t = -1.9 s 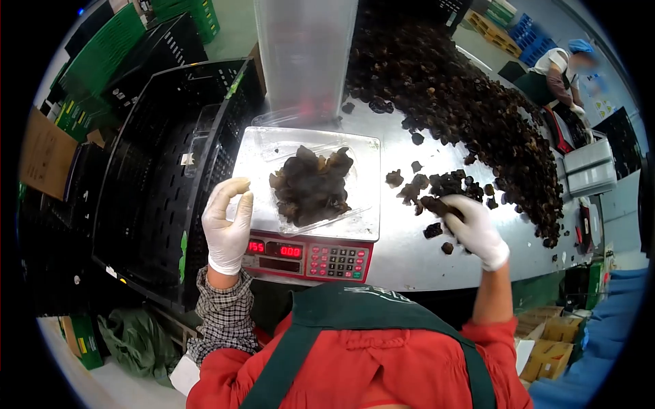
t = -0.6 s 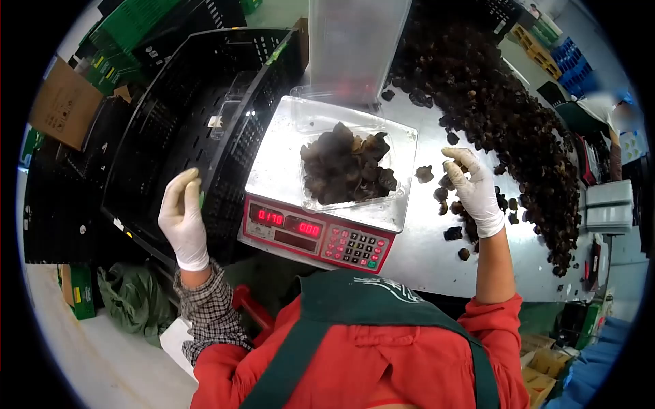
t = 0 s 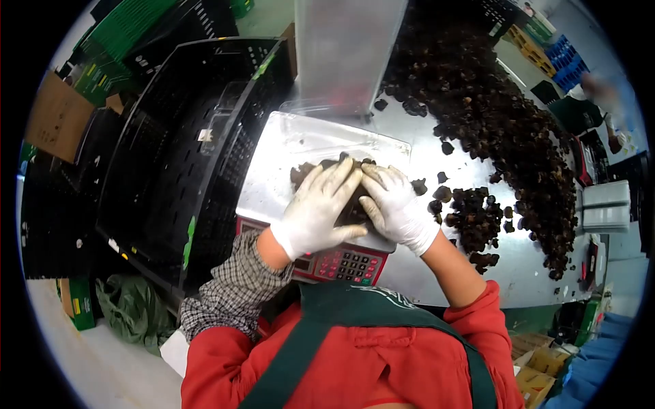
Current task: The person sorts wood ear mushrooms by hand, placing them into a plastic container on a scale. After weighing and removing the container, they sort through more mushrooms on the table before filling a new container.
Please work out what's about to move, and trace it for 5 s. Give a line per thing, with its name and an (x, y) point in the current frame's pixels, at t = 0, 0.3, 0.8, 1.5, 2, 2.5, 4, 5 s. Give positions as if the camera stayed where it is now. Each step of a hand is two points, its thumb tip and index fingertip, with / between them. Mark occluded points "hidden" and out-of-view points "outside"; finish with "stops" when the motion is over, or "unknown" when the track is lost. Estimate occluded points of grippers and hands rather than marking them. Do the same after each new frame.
clear plastic clamshell container: (343, 194) (343, 184) (342, 187) (340, 195) (167, 110) hidden hidden hidden
clear plastic clamshell container: hidden hidden hidden hidden hidden hidden (351, 183) (363, 190)
left hand: (357, 232)/(359, 170) (342, 227)/(342, 170) (251, 211)/(257, 189) (301, 241)/(294, 233) (115, 140)/(127, 134) (191, 178)/(183, 174) (341, 240)/(344, 235) (461, 214)/(461, 210)
right hand: (367, 199)/(364, 172) (409, 131)/(400, 125) (401, 160)/(396, 133) (393, 217)/(394, 210) (345, 212)/(346, 153) (459, 267)/(455, 266) (458, 186)/(456, 182) (514, 316)/(515, 319)

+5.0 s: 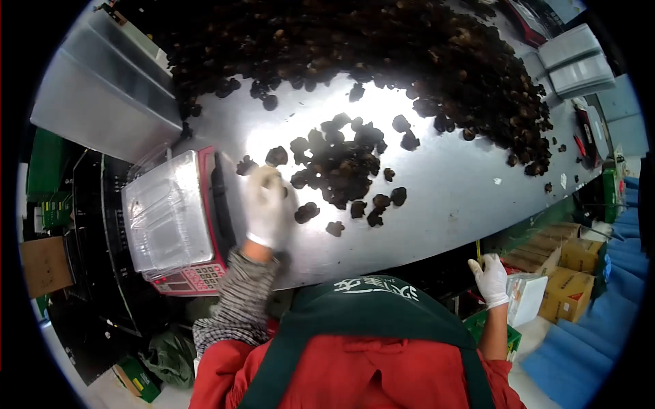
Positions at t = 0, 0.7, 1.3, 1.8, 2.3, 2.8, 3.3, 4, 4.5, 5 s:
ragged wood ear mushroom piece: hidden hidden hidden hidden (385, 167) (430, 192) hidden hidden hidden hidden
large handful of wood ear mushrooms: (340, 166) (329, 174) (326, 181) (326, 181) (326, 181) (326, 181) (326, 181) (323, 183) (321, 190) (335, 187)
left hand: (278, 180)/(280, 173) (300, 210)/(292, 183) (314, 230)/(275, 190) unknown
right hand: (472, 257)/(477, 259) (306, 225)/(304, 203) (340, 114)/(338, 105) (362, 146)/(366, 142) (390, 190)/(391, 175) (445, 194)/(443, 189) (399, 220)/(400, 189) (379, 162)/(370, 154) (323, 181)/(304, 170) (328, 131)/(328, 114)

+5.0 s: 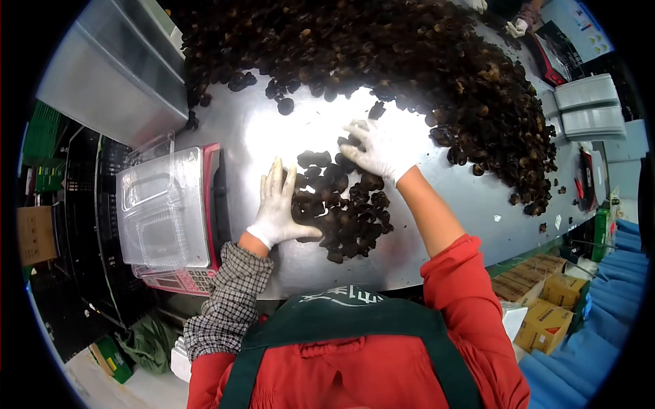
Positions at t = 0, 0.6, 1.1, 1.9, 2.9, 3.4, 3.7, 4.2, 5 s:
large handful of wood ear mushrooms: (343, 208) (341, 225) (349, 186) (123, 229) (153, 238) stops
small handful of wood ear mushrooms: hidden hidden hidden hidden (341, 221) (305, 206) (239, 247) (125, 241) hidden
small handful of wood ear mushrooms: hidden hidden hidden hidden (379, 227) (390, 189) (340, 203) (146, 244) hidden
left hand: (318, 236)/(292, 166) (327, 264)/(338, 201) (340, 199)/(349, 175) (134, 241)/(118, 210) (338, 266)/(346, 212) (310, 193)/(314, 189) (222, 231)/(231, 217) (124, 231)/(124, 221) (110, 271)/(57, 234)
right hand: (345, 150)/(346, 130) (351, 253)/(347, 205) (361, 194)/(352, 169) (132, 241)/(114, 220) (372, 245)/(385, 201) (392, 196)/(388, 180) (333, 209)/(327, 193) (150, 247)/(133, 222) (109, 250)/(109, 235)

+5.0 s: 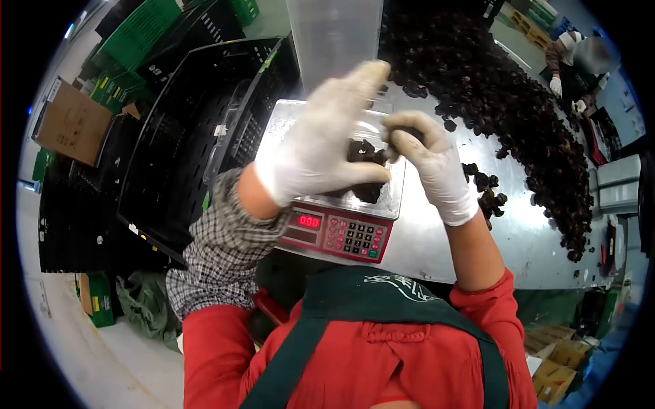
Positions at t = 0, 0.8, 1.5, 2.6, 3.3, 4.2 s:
large handful of wood ear mushrooms: (360, 169) (343, 166) stops
left hand: (375, 155)/(374, 60) (301, 181)/(296, 170) (292, 181)/(291, 170) (249, 175)/(249, 165) (272, 182)/(276, 174) (236, 189)/(241, 179)
right hand: (398, 134)/(388, 124) (406, 101)/(396, 113) (370, 165)/(369, 157) (451, 213)/(453, 202) (412, 104)/(401, 117) (427, 108)/(423, 107)

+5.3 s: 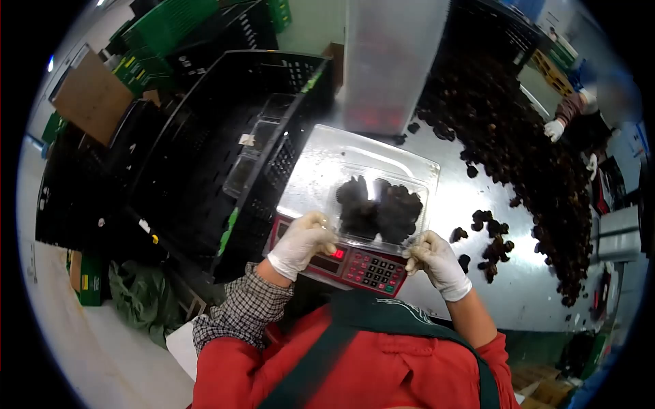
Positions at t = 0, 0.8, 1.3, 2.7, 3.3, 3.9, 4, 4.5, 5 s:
clear plastic clamshell container: (379, 210) (195, 198) hidden hidden hidden hidden hidden hidden hidden
clear plastic clamshell container: hidden hidden hidden (353, 190) (356, 205) stops
large handful of wood ear mushrooms: (379, 210) (195, 199) hidden hidden hidden hidden hidden hidden hidden
round wood ear mushroom piece: hidden hidden hidden (502, 245) (531, 286) (535, 293) (529, 290) (471, 262) hidden
left hand: (330, 233)/(328, 226) (169, 198)/(169, 199) (334, 14)/outside (390, 260)/(400, 239) (529, 290)/(530, 282) (534, 294)/(533, 289) (527, 293)/(527, 286) (467, 270)/(473, 251) (487, 258)/(497, 216)
right hand: (414, 246)/(416, 246) (462, 234)/(459, 220) (463, 301)/(464, 303) (497, 253)/(497, 249) (533, 292)/(532, 287) (558, 321)/(553, 320) (517, 358)/(517, 358) (531, 313)/(533, 313) (514, 241)/(515, 225)

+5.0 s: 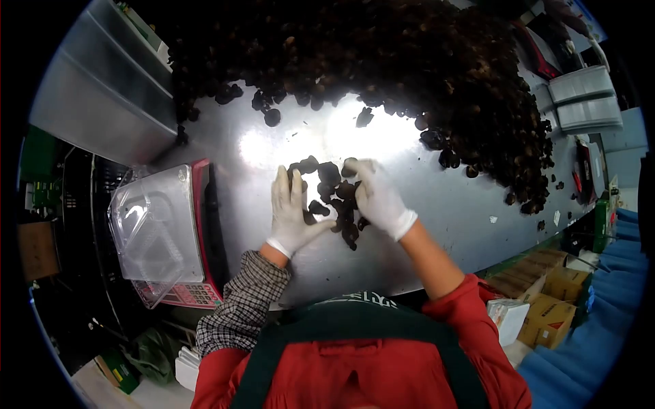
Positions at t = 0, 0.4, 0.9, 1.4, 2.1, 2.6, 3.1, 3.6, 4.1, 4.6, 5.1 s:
handful of dark wood ear mushrooms: (333, 196) (339, 220) (354, 231) (363, 221) (329, 226) (141, 258) (155, 255) stops
left hand: (330, 223)/(299, 171) (337, 254)/(326, 189) (353, 261)/(357, 206) (354, 241)/(373, 206) (318, 241)/(329, 220) (144, 264)/(130, 241) (208, 272)/(210, 264) (197, 258)/(205, 249) (302, 198)/(278, 162) (374, 174)/(370, 141) (335, 109)/(333, 105)
right hand: (361, 186)/(349, 163) (370, 202)/(354, 190) (381, 233)/(375, 206) (370, 248)/(390, 199) (329, 248)/(330, 222) (147, 277)/(129, 239) (398, 207)/(400, 192) (319, 255)/(324, 214) (300, 249)/(309, 208) (439, 252)/(463, 234) (428, 237)/(444, 220)

